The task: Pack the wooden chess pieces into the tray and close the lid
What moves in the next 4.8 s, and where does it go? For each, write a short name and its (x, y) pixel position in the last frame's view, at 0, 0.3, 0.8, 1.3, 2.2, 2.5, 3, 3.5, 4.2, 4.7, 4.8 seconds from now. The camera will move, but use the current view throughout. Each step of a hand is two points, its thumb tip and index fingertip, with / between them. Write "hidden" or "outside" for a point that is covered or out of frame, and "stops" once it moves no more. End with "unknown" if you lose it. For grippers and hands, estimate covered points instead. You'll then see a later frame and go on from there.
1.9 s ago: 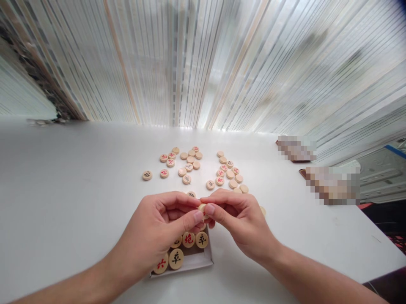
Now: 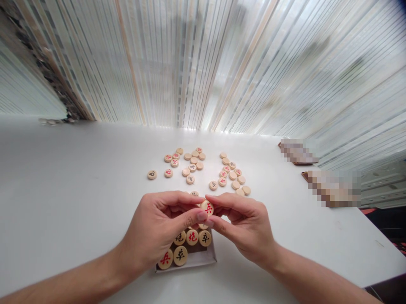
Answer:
round wooden chess piece with red soldier character: (207, 209) (206, 210) (207, 206) (208, 208) (209, 214) (208, 212) (205, 208) (206, 213) (202, 225) (198, 252) (197, 253)
left hand: (214, 220)/(209, 204) (216, 221)/(209, 207) (213, 217)/(211, 203) (205, 214)/(210, 209) (208, 220)/(221, 214) (207, 216)/(217, 207) (201, 213)/(207, 206) (198, 212)/(207, 215) (176, 183)/(182, 182) (175, 184)/(183, 187) (175, 183)/(183, 187)
right hand: (205, 220)/(206, 199) (205, 221)/(204, 200) (206, 217)/(204, 202) (208, 214)/(206, 205) (204, 222)/(210, 216) (207, 214)/(201, 206) (205, 220)/(202, 201) (202, 226)/(199, 204) (199, 234)/(196, 222) (196, 263)/(194, 252) (196, 263)/(194, 253)

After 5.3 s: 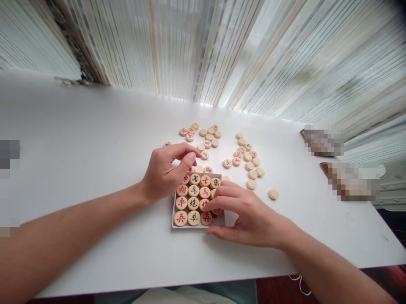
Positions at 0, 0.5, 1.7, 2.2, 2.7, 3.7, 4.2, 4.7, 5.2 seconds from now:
round wooden chess piece with red soldier character: hidden hidden (225, 192) (226, 165) (193, 149) (200, 154) (201, 151) (202, 151) (202, 154)
left hand: (193, 154)/(201, 160) (193, 154)/(201, 160) (192, 155)/(200, 161) (193, 157)/(200, 163) (194, 145)/(198, 151) (201, 153)/(204, 153) (202, 154)/(205, 147) (203, 158)/(203, 146) (203, 160)/(207, 150)
right hand: (207, 227)/(206, 217) (214, 229)/(210, 231) (228, 198)/(227, 195) (230, 172)/(221, 164) (191, 149)/(194, 147) (197, 151)/(200, 156) (201, 149)/(199, 148) (198, 157)/(198, 146) (199, 154)/(199, 151)

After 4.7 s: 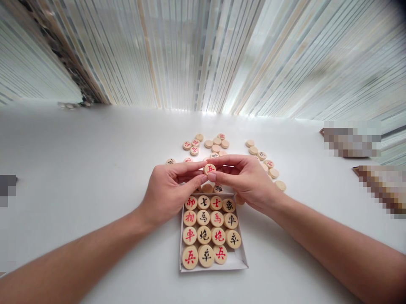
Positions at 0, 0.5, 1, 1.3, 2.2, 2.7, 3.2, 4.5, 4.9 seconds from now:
round wooden chess piece with red soldier character: (210, 170) (211, 174) (212, 173) (213, 174) (208, 169) (209, 168) (209, 168) (209, 177) (211, 179)
left hand: (212, 178)/(210, 163) (212, 181)/(215, 168) (210, 177)/(212, 163) (211, 179)/(215, 168) (209, 175)/(208, 168) (210, 176)/(207, 163) (212, 174)/(208, 170) (214, 187)/(216, 170) (210, 185)/(218, 174)
right hand: (206, 180)/(205, 164) (207, 175)/(206, 170) (206, 187)/(203, 162) (206, 183)/(204, 168) (208, 177)/(205, 164) (210, 174)/(207, 159) (206, 179)/(203, 172) (208, 178)/(212, 189) (201, 189)/(206, 187)

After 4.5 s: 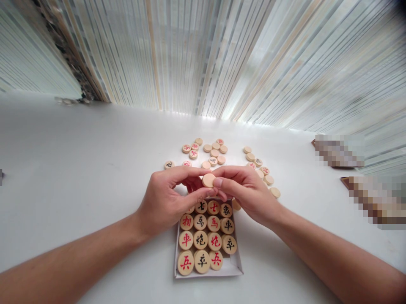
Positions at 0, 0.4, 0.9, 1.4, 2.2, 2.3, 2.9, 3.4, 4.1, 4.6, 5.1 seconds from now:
round wooden chess piece with red soldier character: (209, 181) (210, 183) (209, 179) (207, 177) (233, 210) (239, 215) (227, 264) (221, 262) stops
left hand: (213, 191)/(215, 175) (209, 189)/(218, 178) (211, 188)/(215, 172) (207, 185)/(214, 171) (200, 196)/(215, 198) (197, 190)/(211, 192) (198, 185)/(208, 187) (198, 186)/(209, 190) (199, 185)/(207, 191) (197, 184)/(205, 188) (198, 185)/(207, 193)
right hand: (207, 182)/(211, 193) (201, 193)/(205, 191) (209, 188)/(203, 185) (203, 183)/(200, 181) (230, 226)/(228, 209) (235, 232)/(234, 216) (227, 279)/(229, 266) (222, 276)/(223, 261) (233, 284)/(224, 277) (264, 207)/(259, 216) (256, 191)/(250, 192)

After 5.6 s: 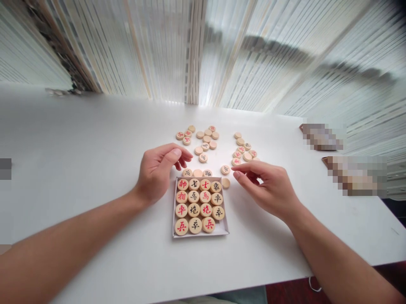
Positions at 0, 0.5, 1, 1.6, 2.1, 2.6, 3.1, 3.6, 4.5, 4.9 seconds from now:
round wooden chess piece with red soldier character: (240, 149) (240, 149) (240, 149) (240, 149) (240, 149) (240, 149) (240, 149) (241, 151) (231, 158) (188, 154)
left hand: (180, 152)/(191, 161) (181, 151)/(190, 160) (182, 152)/(191, 162) (183, 152)/(191, 163) (184, 152)/(192, 163) (184, 153)/(192, 165) (184, 151)/(189, 165) (185, 151)/(189, 165) (187, 156)/(192, 166) (195, 155)/(195, 159)
right hand: (235, 173)/(231, 173) (234, 175)/(230, 174) (228, 187)/(223, 182) (232, 183)/(225, 183) (231, 187)/(223, 182) (233, 183)/(225, 177) (263, 149)/(259, 149) (242, 156)/(237, 152) (231, 163)/(229, 158) (186, 155)/(188, 153)

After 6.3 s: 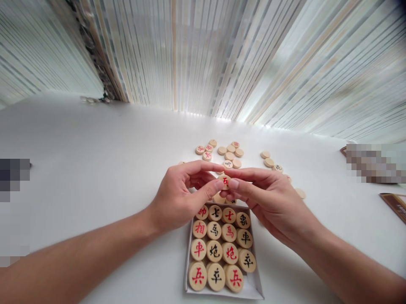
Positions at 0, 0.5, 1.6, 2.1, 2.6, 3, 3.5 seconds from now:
round wooden chess piece with red soldier character: (224, 182) (232, 186) (224, 187) (226, 184) (234, 188) (232, 186) (231, 185)
left hand: (228, 184)/(229, 170) (229, 193)/(237, 176) (231, 190)/(227, 186) (229, 189)/(229, 173) (229, 190)/(234, 177) (230, 192)/(238, 179) (228, 189)/(231, 173)
right hand: (228, 182)/(224, 171) (224, 204)/(230, 180) (224, 194)/(224, 184) (227, 193)/(226, 173) (227, 199)/(226, 180) (228, 188)/(227, 184) (228, 194)/(225, 177)

